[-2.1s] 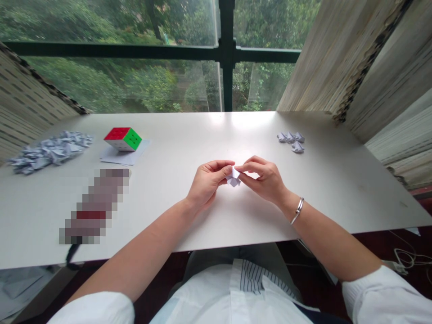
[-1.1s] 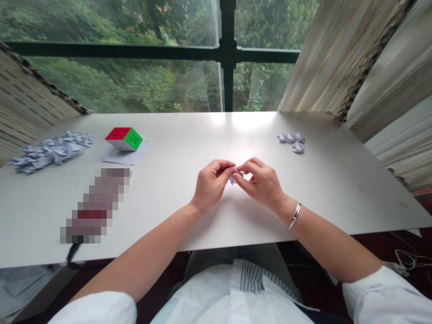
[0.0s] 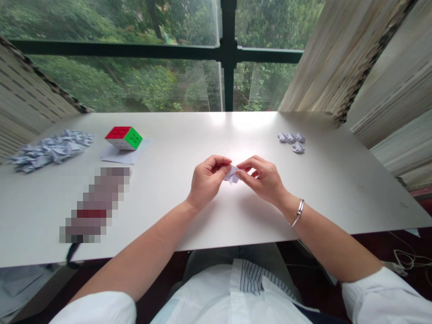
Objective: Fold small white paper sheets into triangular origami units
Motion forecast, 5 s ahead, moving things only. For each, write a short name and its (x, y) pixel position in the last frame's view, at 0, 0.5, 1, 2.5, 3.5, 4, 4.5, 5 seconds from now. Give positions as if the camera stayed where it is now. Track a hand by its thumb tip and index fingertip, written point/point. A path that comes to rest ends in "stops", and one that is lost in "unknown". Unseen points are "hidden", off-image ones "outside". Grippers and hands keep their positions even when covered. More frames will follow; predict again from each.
small white folded paper: (232, 175) (234, 176) (235, 178) (237, 178) (237, 175) (238, 176) (241, 173) (240, 171)
left hand: (233, 167)/(230, 164) (234, 169)/(234, 166) (235, 170)/(235, 168) (238, 171)/(235, 169) (239, 173)/(232, 163) (239, 171)/(235, 171) (240, 169)/(237, 173) (236, 165)/(239, 169)
right hand: (238, 173)/(237, 170) (239, 172)/(239, 173) (235, 173)/(238, 174) (240, 172)/(241, 176) (239, 170)/(243, 173) (239, 169)/(239, 170) (242, 166)/(244, 169) (243, 164)/(244, 167)

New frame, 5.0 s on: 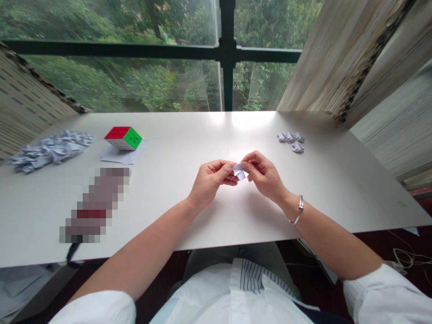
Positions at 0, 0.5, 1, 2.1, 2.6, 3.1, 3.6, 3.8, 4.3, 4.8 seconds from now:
small white folded paper: (240, 171) (234, 170) (230, 168) (230, 168) (232, 169) (232, 171) (227, 168) (228, 168) (231, 169) (231, 169)
left hand: (236, 164)/(238, 168) (235, 166)/(232, 168) (233, 165)/(231, 167) (235, 168)/(232, 166) (237, 171)/(234, 168) (238, 174)/(237, 172) (232, 166)/(222, 164) (233, 164)/(222, 164) (235, 167)/(223, 167) (235, 170)/(233, 165)
right hand: (242, 164)/(243, 167) (240, 168)/(236, 162) (237, 172)/(237, 174) (234, 175)/(239, 174) (236, 175)/(238, 180) (234, 178)/(240, 181) (238, 173)/(238, 174) (234, 177)/(234, 176) (236, 178)/(237, 178) (238, 173)/(240, 176)

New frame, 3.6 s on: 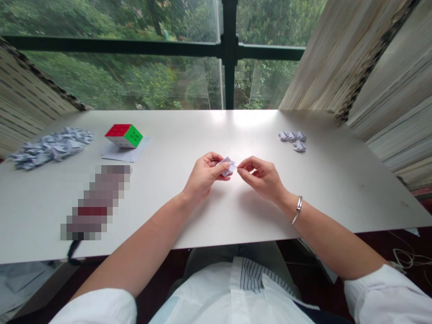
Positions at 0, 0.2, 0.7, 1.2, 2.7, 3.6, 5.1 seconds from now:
small white folded paper: (228, 167) (229, 167) (232, 168) (233, 168) (231, 167) (229, 166) (238, 168)
left hand: (234, 165)/(224, 163) (234, 163)/(223, 162) (237, 166)/(225, 165) (237, 168)/(234, 164) (238, 167)/(232, 164) (236, 166)/(227, 161) (238, 164)/(233, 163)

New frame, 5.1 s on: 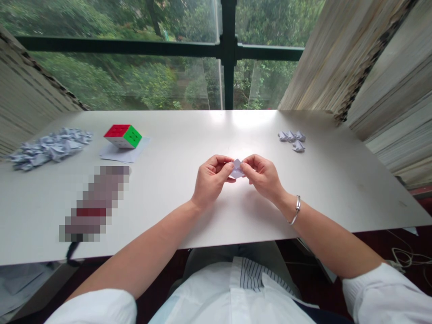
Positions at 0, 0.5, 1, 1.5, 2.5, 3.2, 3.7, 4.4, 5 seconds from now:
left hand: (237, 164)/(232, 163) (236, 164)/(231, 166) (242, 172)/(237, 170) (237, 166)/(234, 168) (234, 164)/(230, 166) (237, 167)/(231, 165) (237, 165)/(228, 163) (238, 167)/(231, 164) (239, 169)/(230, 167)
right hand: (240, 164)/(242, 170) (240, 166)/(242, 170) (240, 164)/(243, 169) (238, 166)/(239, 167) (241, 173)/(237, 172) (242, 178)/(232, 175) (232, 172)/(238, 176) (237, 170)/(242, 175) (236, 168)/(241, 173)

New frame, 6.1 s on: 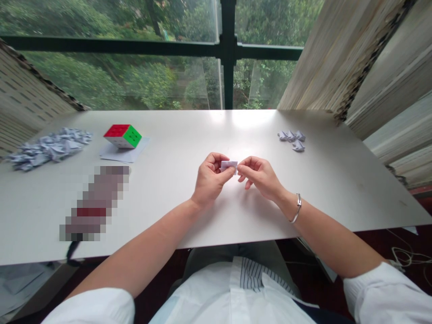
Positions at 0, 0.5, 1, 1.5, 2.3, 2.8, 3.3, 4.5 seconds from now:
left hand: (237, 170)/(226, 162) (241, 171)/(230, 165) (239, 169)/(229, 161) (237, 172)/(234, 164) (233, 166)/(230, 165) (233, 165)/(233, 159) (235, 167)/(232, 153) (241, 169)/(234, 164)
right hand: (236, 167)/(239, 170) (237, 169)/(242, 174) (236, 168)/(240, 171) (239, 170)/(238, 173) (237, 177)/(235, 170) (238, 175)/(238, 174) (239, 175)/(238, 175) (241, 165)/(242, 168)

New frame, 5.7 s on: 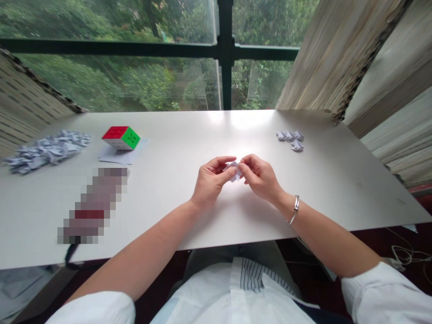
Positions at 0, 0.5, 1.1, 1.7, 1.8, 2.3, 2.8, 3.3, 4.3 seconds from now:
left hand: (239, 169)/(235, 160) (237, 168)/(232, 161) (238, 170)/(237, 162) (237, 168)/(233, 164) (236, 167)/(233, 166) (237, 166)/(233, 166) (236, 166)/(232, 164) (236, 167)/(226, 165) (233, 165)/(220, 162)

